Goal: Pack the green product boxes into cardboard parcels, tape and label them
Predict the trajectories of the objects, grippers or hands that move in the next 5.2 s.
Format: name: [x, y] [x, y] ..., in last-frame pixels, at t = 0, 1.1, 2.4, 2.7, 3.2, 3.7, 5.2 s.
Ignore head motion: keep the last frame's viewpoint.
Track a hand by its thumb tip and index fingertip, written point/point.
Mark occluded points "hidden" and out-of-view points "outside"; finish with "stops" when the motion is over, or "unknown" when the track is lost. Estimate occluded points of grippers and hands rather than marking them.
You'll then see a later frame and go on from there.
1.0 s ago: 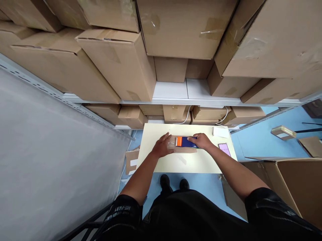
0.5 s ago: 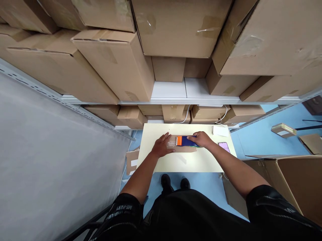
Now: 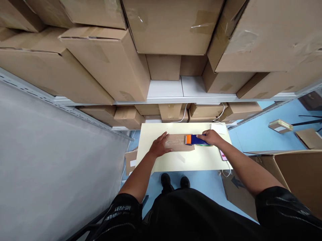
blue and orange tape dispenser: [195, 139] [210, 139] [199, 139] [213, 137] [200, 145] [204, 143] [205, 145]
left hand: [172, 150]/[169, 134] [171, 150]/[168, 134] [171, 150]/[169, 134] [171, 150]/[169, 134] [171, 150]/[169, 134] [172, 151]/[168, 134] [169, 160]/[166, 152]
right hand: [196, 135]/[205, 140] [211, 136]/[220, 140] [195, 137]/[203, 136] [197, 141]/[201, 140] [204, 144]/[206, 148] [203, 150]/[204, 148] [197, 158]/[196, 152]

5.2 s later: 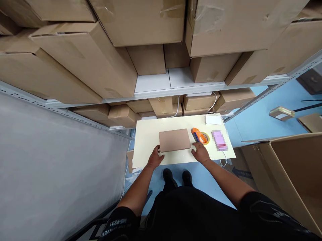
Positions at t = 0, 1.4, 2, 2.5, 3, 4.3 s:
blue and orange tape dispenser: [200, 137] [199, 152] [200, 156] [200, 156] [203, 162] [198, 165]
left hand: [164, 154]/[162, 146] [190, 137]/[191, 137] [193, 144]/[191, 146] [190, 143]/[190, 145] [191, 128]/[190, 130] [189, 131]/[187, 128]
right hand: [193, 150]/[191, 145] [204, 159]/[201, 156] [203, 160]/[204, 163] [203, 157]/[204, 164] [207, 161]/[206, 168] [201, 159]/[195, 163]

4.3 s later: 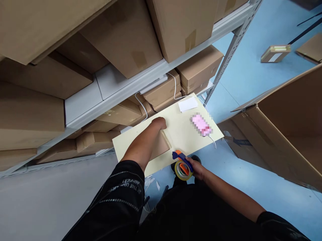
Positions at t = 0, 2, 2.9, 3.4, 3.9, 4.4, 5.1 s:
small flat cardboard parcel: [158, 145] [150, 148] [155, 142] [161, 142] [162, 145] [159, 143] [158, 137]
left hand: [165, 130]/[163, 128] [162, 155]/[166, 140] [167, 136]/[161, 126] [166, 128]/[159, 127] [161, 128]/[153, 125] [166, 155]/[172, 144] [167, 145]/[169, 133]
right hand: [185, 157]/[182, 162] [182, 156]/[178, 161] [185, 155]/[180, 160] [184, 162]/[179, 168] [188, 160]/[183, 165] [187, 160]/[183, 165] [188, 155]/[183, 161]

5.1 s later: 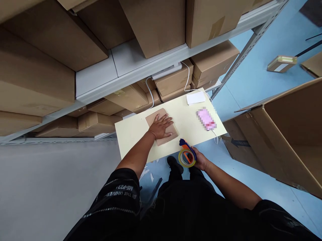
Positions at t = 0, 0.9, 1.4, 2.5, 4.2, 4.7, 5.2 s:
small flat cardboard parcel: [162, 127] [161, 132] [159, 134] [158, 134] [164, 131] [164, 132] [166, 128]
blue and orange tape dispenser: [187, 154] [189, 165] [187, 170] [188, 171] hidden [188, 157] [187, 158]
left hand: [171, 134]/[174, 122] [174, 132]/[170, 122] [167, 145]/[172, 126] [156, 149]/[167, 134] [169, 142]/[167, 119] [173, 138]/[166, 120] [176, 129]/[162, 115]
right hand: [190, 146]/[184, 151] [192, 157]/[186, 162] [189, 162]/[186, 166] [192, 162]/[186, 166] unknown

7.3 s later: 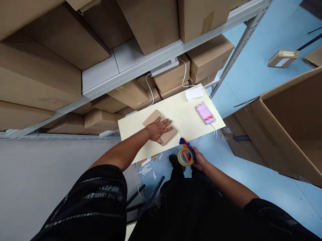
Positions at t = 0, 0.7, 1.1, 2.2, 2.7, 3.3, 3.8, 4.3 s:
blue and orange tape dispenser: hidden [186, 149] [187, 148] [190, 141] [189, 162] [185, 161] [196, 154] [193, 129]
left hand: [165, 144]/[172, 129] [160, 144]/[171, 129] [166, 139]/[170, 119] [166, 139]/[170, 120] [168, 137]/[171, 118] [174, 137]/[175, 119] [178, 138]/[178, 135] [178, 138]/[180, 138]

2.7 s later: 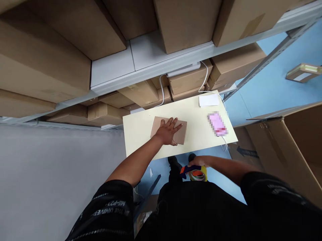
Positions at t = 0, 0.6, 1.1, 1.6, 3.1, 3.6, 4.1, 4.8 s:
small flat cardboard parcel: [169, 131] [169, 131] [168, 129] [169, 129] [168, 139] [166, 137] [167, 132] [166, 132]
blue and orange tape dispenser: [195, 173] [191, 171] [204, 167] [205, 139] [202, 132] stops
left hand: [176, 143]/[182, 123] [183, 145]/[187, 126] [186, 145]/[187, 142] [187, 147]/[189, 147] [145, 139]/[153, 136] [146, 141]/[152, 136] [151, 138]/[151, 131] [151, 137]/[151, 131]
right hand: [187, 161]/[191, 161] [188, 162]/[190, 168] [206, 160]/[206, 168] [206, 140]/[208, 147] [188, 142]/[185, 133] unknown

